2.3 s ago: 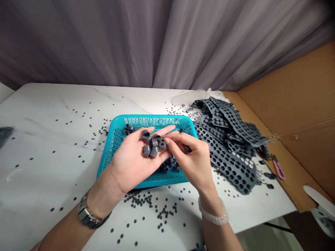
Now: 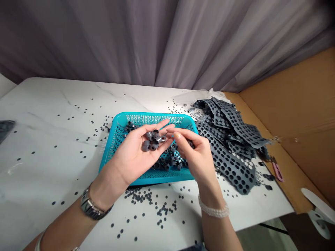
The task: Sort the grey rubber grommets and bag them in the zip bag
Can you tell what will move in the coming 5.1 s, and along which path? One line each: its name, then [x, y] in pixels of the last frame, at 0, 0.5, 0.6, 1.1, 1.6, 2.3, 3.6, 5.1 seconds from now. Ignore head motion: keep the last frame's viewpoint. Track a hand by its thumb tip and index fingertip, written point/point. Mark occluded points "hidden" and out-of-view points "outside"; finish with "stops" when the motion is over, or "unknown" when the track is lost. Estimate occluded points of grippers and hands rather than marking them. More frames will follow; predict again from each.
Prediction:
left hand: [158, 126]/[166, 119] [163, 132]/[168, 119] [164, 134]/[169, 119] [165, 134]/[168, 121] [166, 134]/[167, 121] [166, 134]/[168, 121] [161, 131]/[164, 124] [164, 131]/[170, 120]
right hand: [174, 135]/[167, 131] [168, 142]/[165, 134] [169, 142]/[166, 133] [173, 138]/[171, 128] [172, 138]/[172, 134] [173, 138]/[171, 138] [212, 123]/[204, 121] [187, 134]/[184, 135]

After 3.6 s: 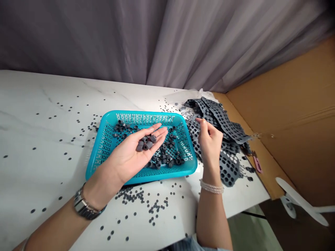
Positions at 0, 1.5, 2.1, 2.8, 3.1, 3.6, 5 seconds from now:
small bunch of grey grommets: hidden [181, 147] [174, 145] [179, 143] [180, 147] [172, 146] hidden
left hand: [152, 130]/[155, 122] [155, 129]/[161, 119] [151, 124]/[158, 118] [149, 124]/[158, 119] stops
right hand: [201, 121]/[194, 120] [177, 132]/[174, 133] [157, 139]/[156, 140] [176, 128]/[180, 139] [173, 136]/[174, 131] [152, 143]/[151, 135] unknown

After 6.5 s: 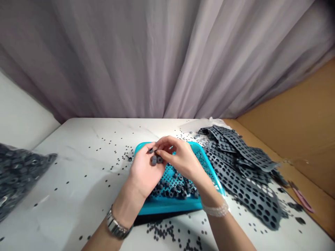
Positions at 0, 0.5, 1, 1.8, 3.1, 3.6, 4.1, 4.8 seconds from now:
handful of grey rubber grommets: [155, 157] [154, 156] [152, 156] [146, 154] [150, 153] [154, 152] [148, 150] [151, 155]
few grey rubber grommets: hidden [168, 138] [169, 138] hidden [162, 143] [165, 145] [183, 147] [170, 140]
left hand: [158, 143]/[159, 143] [155, 144]/[160, 136] [154, 145]/[159, 136] [145, 141]/[154, 131] [153, 141]/[161, 134] [158, 145]/[162, 136] [152, 143]/[160, 131] [158, 143]/[165, 132]
right hand: [159, 151]/[155, 147] [170, 138]/[169, 135] [171, 136]/[173, 136] [153, 153]/[154, 151] [162, 142]/[168, 151] [166, 140]/[168, 146] [182, 139]/[182, 139] [173, 138]/[170, 139]

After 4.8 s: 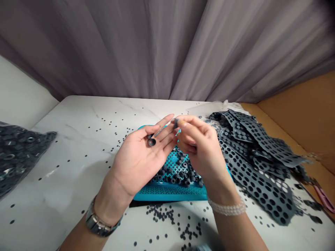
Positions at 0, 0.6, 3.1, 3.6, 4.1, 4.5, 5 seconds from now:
few grey rubber grommets: [176, 124] [182, 139] hidden hidden hidden hidden hidden
left hand: [160, 128]/[169, 115] [149, 125]/[162, 118] unknown
right hand: [181, 122]/[176, 123] [159, 135]/[156, 136] unknown

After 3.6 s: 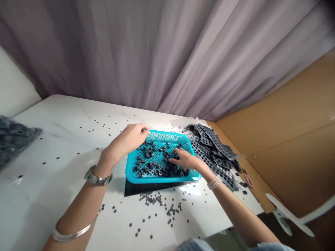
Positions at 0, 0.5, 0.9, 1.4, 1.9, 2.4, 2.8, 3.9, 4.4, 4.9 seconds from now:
large handful of grey rubber grommets: hidden hidden [150, 155] [156, 151] [162, 146] [158, 138] [150, 134] [145, 131] [154, 136] [156, 137]
few grey rubber grommets: hidden hidden hidden hidden hidden hidden hidden [168, 130] [175, 131] [176, 132]
left hand: [151, 132]/[152, 136] [155, 149]/[158, 149] [150, 141]/[157, 140] [163, 134]/[165, 129] unknown
right hand: [169, 159]/[173, 157] [161, 148]/[158, 145] [156, 173]/[155, 152] [170, 147]/[165, 145] [164, 151]/[156, 145] [184, 120]/[178, 117] [166, 129]/[162, 125] [178, 124]/[171, 121] [167, 129]/[166, 119] [167, 131]/[165, 122]

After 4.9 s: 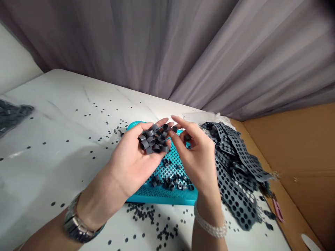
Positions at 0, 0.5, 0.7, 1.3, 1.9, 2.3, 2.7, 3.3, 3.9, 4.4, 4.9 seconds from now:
large handful of grey rubber grommets: [154, 139] [153, 137] [153, 137] [164, 153] [165, 157] [165, 157] [165, 157] [163, 152] [163, 152] [161, 152] [159, 149]
few grey rubber grommets: [186, 137] [196, 128] [195, 131] hidden hidden [204, 147] [205, 159] [194, 158] [200, 146] [199, 155] [197, 161]
left hand: [155, 127]/[159, 116] [153, 125]/[160, 117] [155, 127]/[161, 118] [165, 142]/[169, 137] [168, 146]/[172, 141] [171, 146]/[173, 142] [170, 146]/[174, 142] [166, 140]/[171, 134] [167, 140]/[173, 134] [166, 141]/[170, 136] [163, 138]/[167, 132]
right hand: [172, 133]/[170, 119] [203, 119]/[183, 123] [199, 125]/[185, 125] [190, 145]/[183, 140] [189, 150]/[184, 149] [206, 145]/[209, 156] [208, 150]/[206, 148] [184, 151]/[178, 145] [204, 146]/[202, 153] [202, 149]/[197, 145] [198, 157]/[194, 139]

